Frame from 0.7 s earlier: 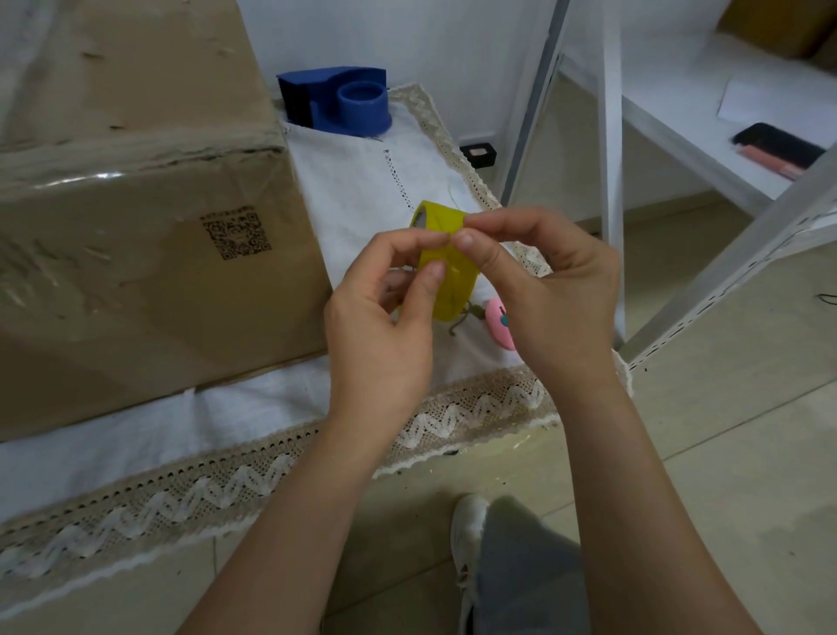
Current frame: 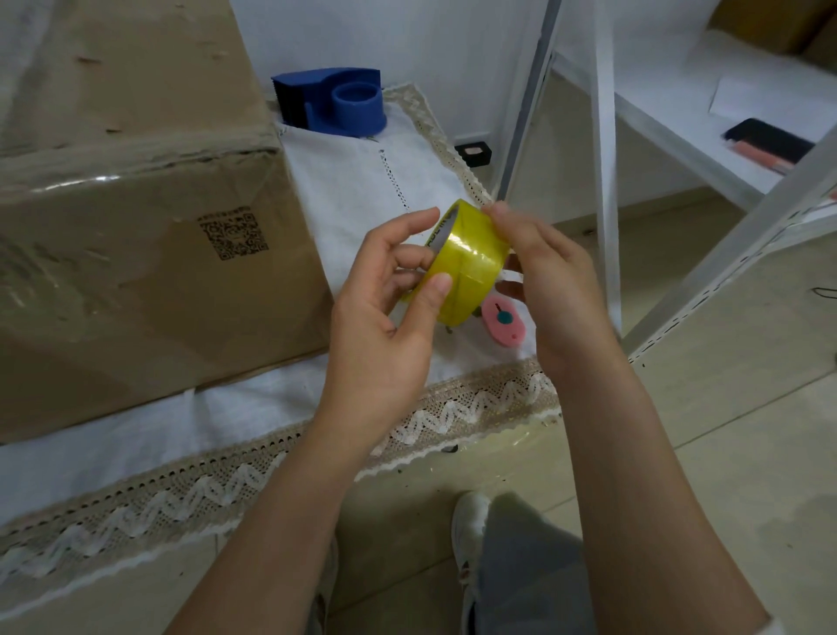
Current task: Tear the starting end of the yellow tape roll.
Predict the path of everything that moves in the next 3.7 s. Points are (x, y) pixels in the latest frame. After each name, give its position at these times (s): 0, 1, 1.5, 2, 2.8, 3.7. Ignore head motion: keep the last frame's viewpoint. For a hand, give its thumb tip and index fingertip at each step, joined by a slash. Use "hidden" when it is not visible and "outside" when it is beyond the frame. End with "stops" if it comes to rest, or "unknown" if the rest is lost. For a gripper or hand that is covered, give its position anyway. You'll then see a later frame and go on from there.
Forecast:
yellow tape roll: (458, 262) (426, 254) (430, 208) (364, 230) stops
pink oval mini cutter: (504, 319) (504, 319) (504, 319) (504, 319) (500, 317) (414, 186)
left hand: (450, 272)/(442, 214) (422, 262)/(409, 217) (439, 290)/(406, 247) (433, 327)/(428, 296) (451, 351)/(431, 290) (462, 348)/(434, 276)
right hand: (490, 209)/(476, 215) (498, 203)/(461, 257) (436, 191)/(436, 211) (344, 247)/(354, 233) (477, 332)/(502, 284) (399, 193)/(425, 165)

